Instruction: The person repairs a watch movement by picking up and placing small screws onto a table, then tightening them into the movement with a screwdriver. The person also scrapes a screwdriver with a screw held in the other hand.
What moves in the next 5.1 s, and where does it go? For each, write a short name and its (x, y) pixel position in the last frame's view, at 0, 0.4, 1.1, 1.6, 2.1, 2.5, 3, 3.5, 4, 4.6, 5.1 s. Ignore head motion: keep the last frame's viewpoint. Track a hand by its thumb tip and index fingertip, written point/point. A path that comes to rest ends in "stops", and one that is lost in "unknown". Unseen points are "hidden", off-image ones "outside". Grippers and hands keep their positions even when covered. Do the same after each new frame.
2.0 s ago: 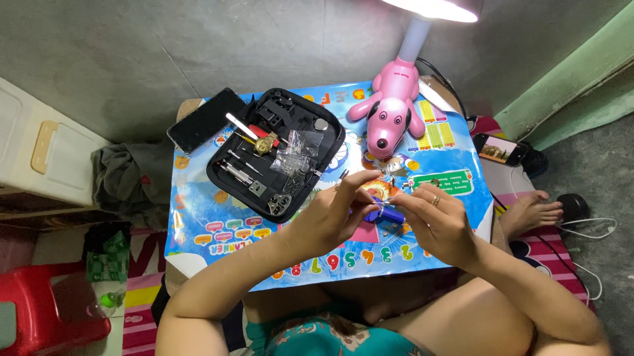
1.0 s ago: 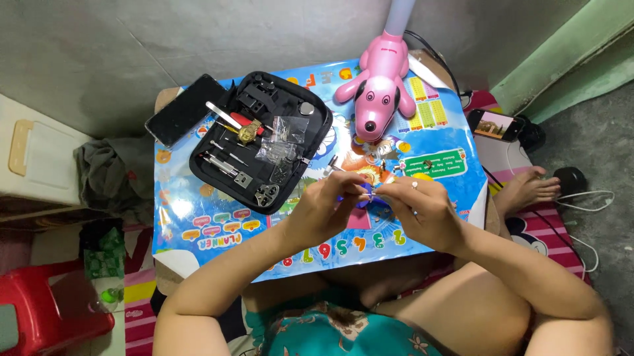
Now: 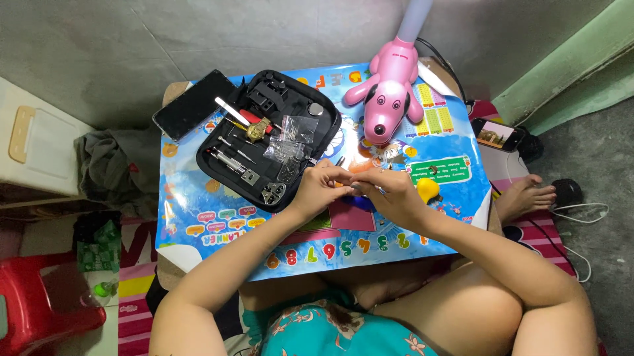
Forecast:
small metal watchmaker hammer: (344, 166) (344, 166) (344, 166) (344, 166) (344, 166) (344, 166) (344, 166) (344, 166) (359, 178) (397, 188) (376, 189)
right hand: (358, 181)/(350, 182) (356, 176)/(347, 179) (355, 181)/(348, 181) (358, 180)/(350, 181) (356, 181)/(350, 183) (348, 185)/(345, 184) (348, 187)/(346, 185) (399, 192)/(395, 184) (385, 196)/(379, 186) (417, 206)/(407, 203) (414, 212)/(403, 211)

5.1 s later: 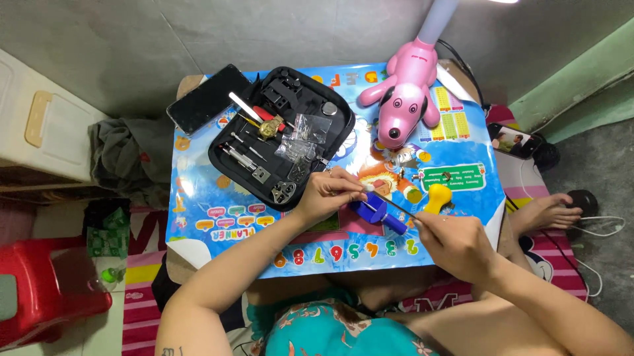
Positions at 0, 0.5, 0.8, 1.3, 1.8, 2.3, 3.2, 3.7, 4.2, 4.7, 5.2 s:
small metal watchmaker hammer: (393, 204) (398, 191) (396, 195) (377, 189) (360, 186) (375, 164) (384, 153) (347, 176) (389, 183) (378, 188) (378, 186)
gold watch band piece: hidden hidden hidden hidden hidden (361, 186) (363, 188) (366, 191) (369, 194) (374, 196) (375, 197)
left hand: (363, 196)/(364, 194) (362, 197)/(363, 194) (364, 198)/(364, 196) (365, 198)/(365, 196) (365, 196)/(367, 195) (358, 179)/(358, 180) (361, 179)/(364, 177) (369, 202)/(372, 192) (365, 194)/(374, 182) (365, 194)/(370, 190) (367, 201)/(371, 193)
right hand: (425, 221)/(414, 220) (427, 217)/(414, 215) (427, 219)/(413, 213) (388, 215)/(379, 209) (365, 206)/(371, 199) (370, 190)/(365, 185) (367, 185)/(364, 181) (357, 193)/(359, 184) (393, 196)/(388, 188) stops

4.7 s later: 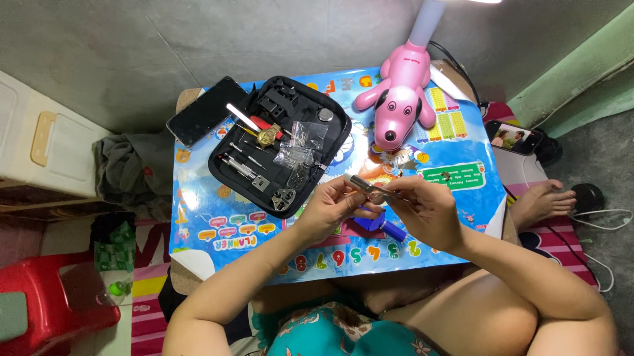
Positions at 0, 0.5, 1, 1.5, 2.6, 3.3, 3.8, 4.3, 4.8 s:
small metal watchmaker hammer: (372, 189) (374, 188) (363, 191) (359, 194) (404, 192) (389, 191) (438, 209) (387, 188) (439, 216)
thin metal pin punch: hidden hidden hidden (375, 208) (353, 183) (353, 184) (352, 189) (353, 185) (356, 196)
left hand: (366, 196)/(371, 192) (368, 203)/(371, 195) (370, 206)/(372, 199) (370, 205)/(372, 201) (349, 192)/(348, 187) (347, 190)/(347, 188) (342, 195)/(341, 191) (344, 196)/(342, 191) (346, 199)/(342, 194)
right hand: (388, 195)/(383, 186) (392, 196)/(387, 187) (389, 195)/(382, 188) (389, 201)/(381, 194) (427, 223)/(418, 210) (419, 220)/(409, 214) (424, 229)/(413, 216) (429, 222)/(420, 211) (415, 226)/(419, 233)

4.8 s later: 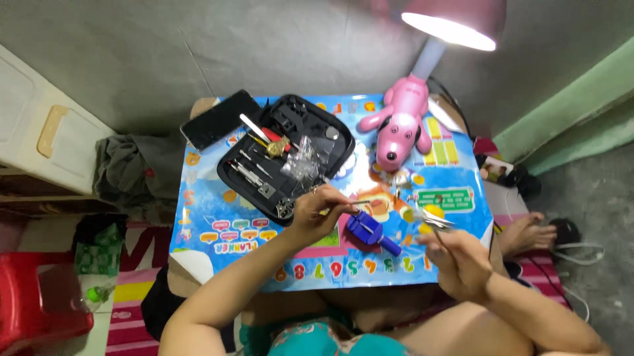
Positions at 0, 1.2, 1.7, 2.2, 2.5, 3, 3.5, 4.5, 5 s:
small metal watchmaker hammer: (435, 227) (453, 234) (402, 202) (444, 185) (426, 183) (466, 196) (448, 202) (448, 224) (430, 189)
thin metal pin punch: (361, 203) (360, 203) (361, 196) (370, 206) (397, 211) (419, 210) (427, 213) hidden hidden
gold watch band piece: hidden hidden hidden hidden (381, 212) (405, 209) (418, 209) (414, 202) (412, 199)
left hand: (351, 204)/(348, 200) (351, 203)/(347, 200) (352, 200)/(351, 200) (362, 207)/(362, 206) (381, 216)/(388, 210) (399, 213)/(407, 201) (411, 217)/(423, 199) (411, 215)/(427, 194) (409, 203)/(414, 182)
right hand: (413, 236)/(416, 243) (424, 240)/(418, 232) (420, 231)/(412, 230) (427, 215)/(409, 216) (409, 212)/(403, 201) (431, 213)/(430, 207) (434, 217)/(430, 210) (426, 215)/(416, 214) (425, 201)/(417, 201)

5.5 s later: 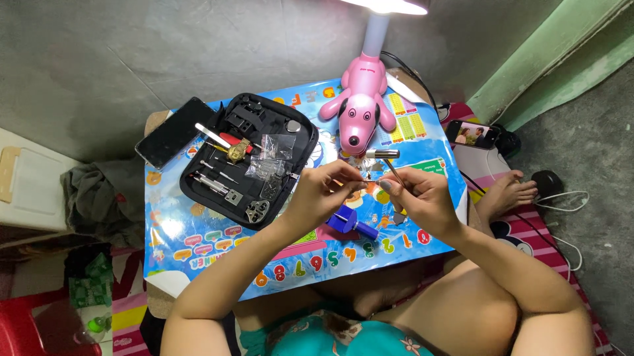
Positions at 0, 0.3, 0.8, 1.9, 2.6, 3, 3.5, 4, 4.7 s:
small metal watchmaker hammer: (387, 162) (407, 147) (444, 135) (370, 155) (398, 139) (390, 170) (370, 197) (373, 213) (418, 181)
thin metal pin punch: (374, 181) (385, 173) (410, 159) (375, 172) (396, 161) (387, 190) hidden hidden (384, 208)
gold watch band piece: (364, 182) (360, 169) hidden (360, 172) (363, 175) (366, 178) (337, 203) (345, 206) (364, 217)
left hand: (362, 185)/(362, 181) (361, 171)/(358, 170) (377, 175)/(378, 172) (364, 177)/(359, 181) (376, 174)/(375, 171) (364, 184)/(368, 167) (335, 202)/(341, 194) (340, 207)/(347, 202) (367, 224)/(364, 210)
right hand: (387, 183)/(378, 182) (399, 172)/(392, 178) (425, 158)/(418, 165) (385, 172)/(377, 172) (401, 163)/(400, 160) (394, 194)/(391, 187) (386, 208)/(380, 205) (387, 212)/(379, 212) (402, 206)/(399, 206)

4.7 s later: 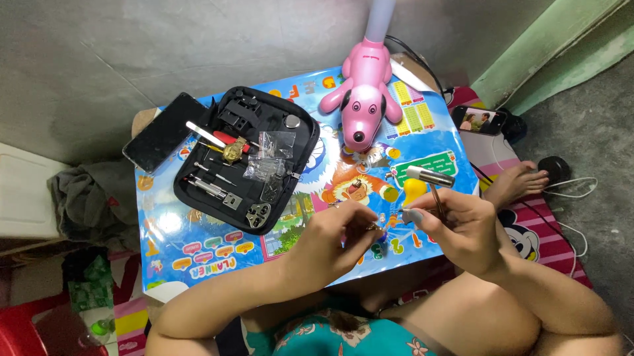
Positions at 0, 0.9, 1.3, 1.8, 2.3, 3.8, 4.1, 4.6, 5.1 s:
small metal watchmaker hammer: (433, 185) (448, 208) (452, 224) (443, 224) (438, 228) (422, 246) (408, 264) (415, 275) (381, 251)
thin metal pin punch: (396, 215) (400, 224) (405, 230) (398, 228) (398, 229) (390, 228) (388, 226) (389, 209) (374, 208)
gold watch band piece: (376, 227) (369, 232) (368, 212) (362, 215) (367, 224) (371, 224) (374, 224) (372, 202) (363, 202)
left hand: (379, 235)/(376, 219) (383, 238)/(376, 231) (364, 200)/(347, 236) (364, 203)/(330, 233) (369, 211)/(337, 240) (375, 212)/(361, 248) (375, 211)/(363, 247) (375, 213)/(385, 203) (371, 209)/(370, 200)
right hand: (415, 212)/(412, 211) (421, 225)/(416, 219) (421, 231)/(425, 216) (416, 231)/(417, 224) (414, 232)/(415, 226) (405, 238)/(406, 229) (399, 234)/(399, 226) (403, 209)/(396, 210) (387, 202)/(374, 203)

